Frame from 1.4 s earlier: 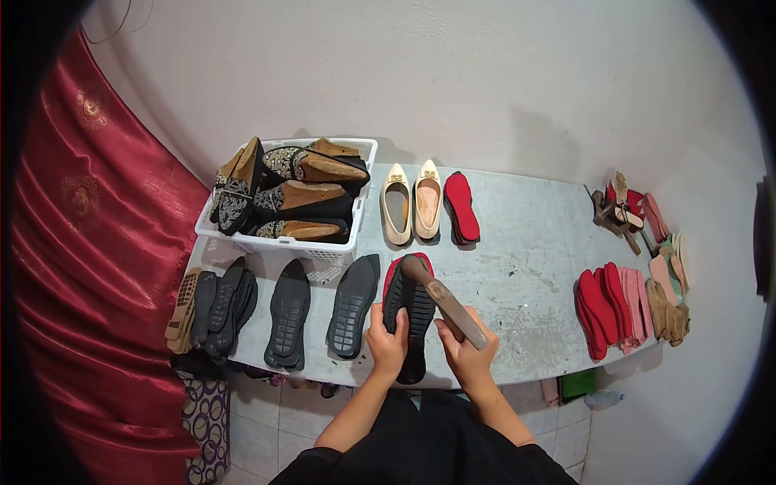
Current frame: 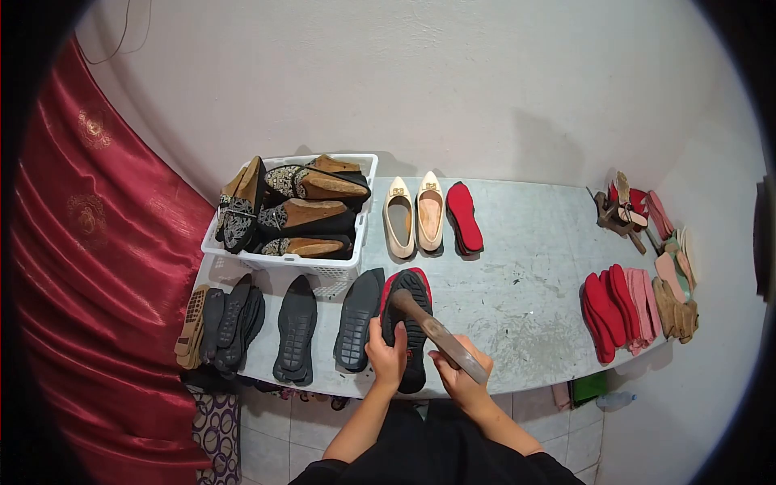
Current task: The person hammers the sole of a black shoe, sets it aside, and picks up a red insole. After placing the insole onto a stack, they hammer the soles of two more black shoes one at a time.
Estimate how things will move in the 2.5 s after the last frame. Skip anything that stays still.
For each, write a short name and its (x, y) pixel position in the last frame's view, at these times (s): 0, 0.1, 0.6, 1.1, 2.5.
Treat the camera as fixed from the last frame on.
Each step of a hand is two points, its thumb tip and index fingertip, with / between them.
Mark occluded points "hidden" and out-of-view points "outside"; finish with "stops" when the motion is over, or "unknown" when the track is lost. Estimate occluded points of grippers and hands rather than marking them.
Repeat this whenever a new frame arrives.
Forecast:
hammer: (439, 336) (445, 341) (454, 331) (432, 332) (430, 352)
black-soled shoe with red edge: (407, 329) (404, 327) (405, 324) (400, 325) (382, 313)
left hand: (401, 322)/(391, 320) (397, 320)/(389, 320) (397, 319)/(388, 315) (393, 317)/(383, 316) (368, 304)/(363, 304)

